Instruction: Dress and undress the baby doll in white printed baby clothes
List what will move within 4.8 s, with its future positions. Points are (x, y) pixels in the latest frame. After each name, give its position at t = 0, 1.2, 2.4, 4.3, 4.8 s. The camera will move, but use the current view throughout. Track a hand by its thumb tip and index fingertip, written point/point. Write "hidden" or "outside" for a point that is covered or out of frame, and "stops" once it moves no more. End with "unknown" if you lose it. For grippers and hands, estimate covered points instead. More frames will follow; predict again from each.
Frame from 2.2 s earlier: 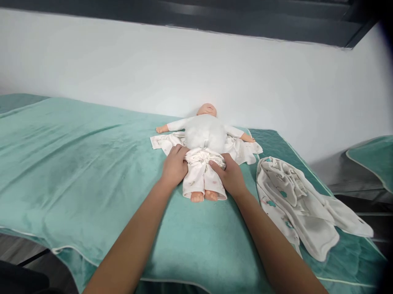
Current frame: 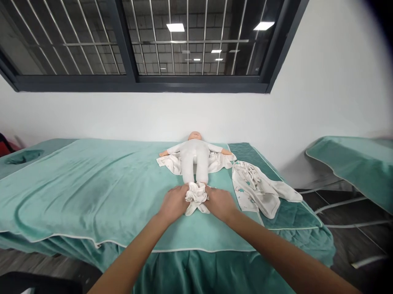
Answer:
baby doll: (195, 153) hidden hidden (188, 143) (148, 150)
white baby pants with pale prints: (196, 198) (182, 175) (182, 180) (175, 192) (175, 192)
left hand: (190, 198)/(191, 194) (179, 159)/(187, 140) (173, 129)/(168, 117) (187, 143)/(192, 146) (140, 149)/(144, 153)
right hand: (203, 198)/(203, 189) (190, 128)/(210, 119) (162, 142)/(170, 133) unknown

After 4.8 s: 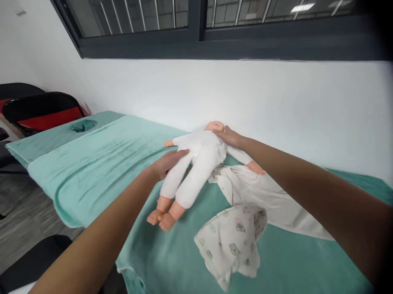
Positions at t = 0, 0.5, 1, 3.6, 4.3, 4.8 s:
baby doll: (200, 151) (185, 148) stops
white baby pants with pale prints: (232, 241) (232, 241) (233, 235) hidden outside outside
left hand: (190, 149)/(193, 155) (172, 151)/(171, 157) (236, 228)/(230, 221) unknown
right hand: (212, 131)/(213, 127) (216, 135)/(218, 142) (271, 175)/(270, 174) unknown

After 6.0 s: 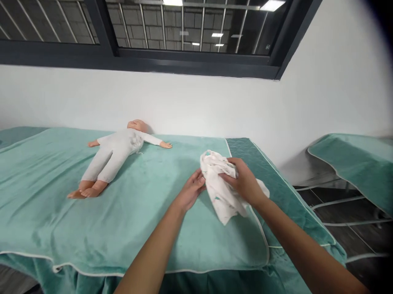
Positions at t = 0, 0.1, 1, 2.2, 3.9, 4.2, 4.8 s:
white baby shirt with teal prints: (226, 194) (215, 200) (200, 191) (202, 192) (194, 202) (198, 197) (194, 204)
white baby pants with teal prints: (216, 167) (202, 169) (267, 173) hidden (273, 187) stops
left hand: (204, 177)/(207, 168) (203, 179)/(204, 169) (172, 175)/(183, 172) (180, 175)/(185, 172) (149, 181)/(149, 178) (163, 165)/(160, 164) (180, 177)/(179, 170)
right hand: (223, 174)/(226, 162) (206, 173)/(209, 168) (273, 168)/(265, 163) unknown

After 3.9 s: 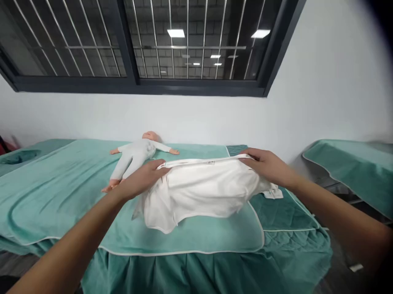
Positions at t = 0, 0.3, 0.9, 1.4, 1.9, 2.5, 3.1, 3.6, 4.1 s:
white baby shirt with teal prints: (201, 189) (203, 190) (199, 195) (199, 190) (198, 176) (198, 177) (198, 175) (197, 176) (197, 178)
left hand: (172, 169)/(169, 170) (176, 164)/(173, 164) (188, 176)/(187, 171) (190, 169)/(184, 161) (192, 160)/(186, 153) (192, 160)/(186, 156) (191, 160)/(185, 155) (191, 160)/(186, 157) (191, 161)/(188, 160)
right hand: (240, 157)/(237, 159) (226, 160)/(224, 161) (205, 176)/(208, 170) (204, 171)/(211, 162) (201, 162)/(208, 155) (200, 162)/(208, 156) (205, 162)/(206, 159) (202, 163)/(206, 157) (196, 166)/(198, 161)

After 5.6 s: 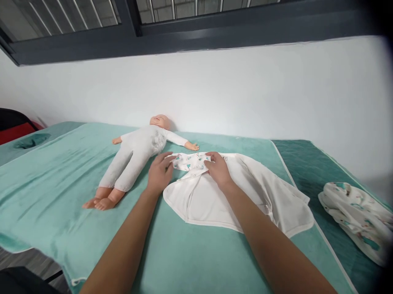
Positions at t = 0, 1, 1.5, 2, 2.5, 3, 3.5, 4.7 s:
white baby shirt with teal prints: (227, 192) (240, 194) (234, 194) (234, 191) (234, 193) (231, 192) (230, 193) (222, 190)
left hand: (171, 163)/(177, 157) (203, 204)/(209, 198) (164, 191)/(158, 183) (189, 194)/(192, 196) (203, 190)/(205, 192) (245, 169)/(244, 168) (253, 176)/(255, 176) (248, 173)/(248, 166)
right hand: (207, 162)/(205, 155) (214, 161)/(212, 155) (205, 157)/(203, 148) (192, 174)/(192, 160) (259, 164)/(265, 170) (262, 166)/(265, 168) (267, 159)/(268, 163) (285, 183)/(296, 185)

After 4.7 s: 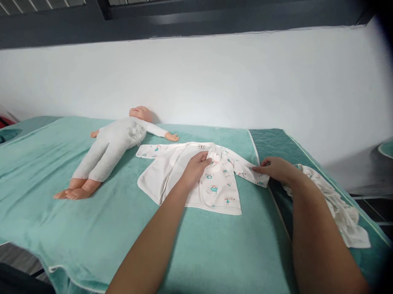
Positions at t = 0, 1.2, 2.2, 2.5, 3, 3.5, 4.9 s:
left hand: (214, 159)/(217, 154) (215, 161)/(216, 155) (231, 175)/(236, 165) (224, 168)/(226, 168) (246, 197)/(249, 196) (238, 186)/(239, 183) (267, 221)/(261, 219)
right hand: (252, 168)/(261, 170) (267, 153)/(272, 145) (225, 153)/(225, 154) (232, 152)/(231, 153) (239, 152)/(239, 149) (244, 165)/(240, 154) (233, 158)/(223, 147)

